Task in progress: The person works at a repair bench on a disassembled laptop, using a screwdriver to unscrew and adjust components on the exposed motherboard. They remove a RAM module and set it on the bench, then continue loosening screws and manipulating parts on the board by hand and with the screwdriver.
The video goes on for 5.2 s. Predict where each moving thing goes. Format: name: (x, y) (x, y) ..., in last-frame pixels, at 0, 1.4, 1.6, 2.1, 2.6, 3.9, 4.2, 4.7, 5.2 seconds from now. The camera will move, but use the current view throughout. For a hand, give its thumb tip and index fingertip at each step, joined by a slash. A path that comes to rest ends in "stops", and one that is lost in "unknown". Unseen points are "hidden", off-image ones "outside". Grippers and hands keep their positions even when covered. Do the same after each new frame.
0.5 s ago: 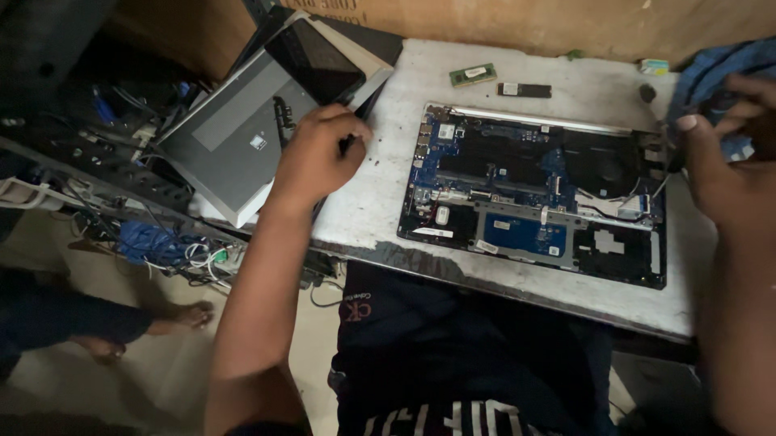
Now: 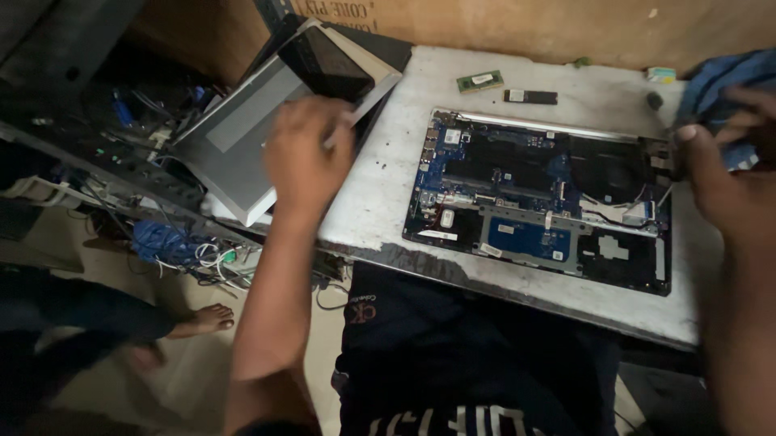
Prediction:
blue and black screwdriver: (681, 148) (678, 128) (680, 125) (679, 127) (679, 126) (677, 126) stops
left hand: (336, 124)/(337, 113) (424, 166)/(421, 158) (427, 167)/(423, 159) (429, 165)/(422, 160) (429, 167)/(419, 158) (429, 166)/(430, 149) (429, 166)/(430, 145) (427, 151)/(431, 123) (430, 145)/(436, 122)
right hand: (695, 145)/(726, 118) (661, 148)/(690, 119) (660, 147)/(690, 119) (659, 149)/(692, 120) (661, 151)/(693, 122) (661, 151)/(690, 123) stops

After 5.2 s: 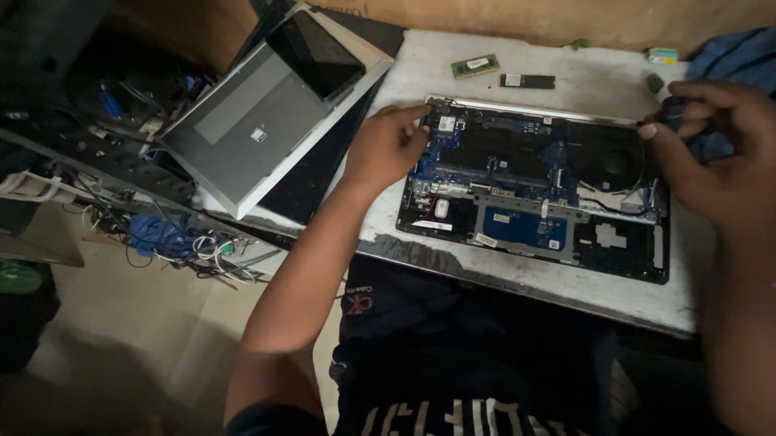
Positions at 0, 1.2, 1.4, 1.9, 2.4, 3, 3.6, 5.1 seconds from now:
blue and black screwdriver: (672, 111) (685, 106) (689, 102) (692, 103) (693, 103) (682, 108) stops
left hand: (423, 133)/(429, 109) (515, 275)/(519, 269) (587, 423)/(610, 401) (505, 332)/(519, 320) (423, 185)/(425, 146) (416, 186)/(425, 148) (419, 184)/(427, 143) (368, 156)/(372, 150)
right hand: (654, 134)/(686, 105) (685, 144)/(705, 127) (686, 141)/(709, 116) (665, 119)/(673, 104) (669, 125)/(691, 98) (663, 133)/(692, 105) (658, 134)/(687, 105) (659, 129)/(684, 104)

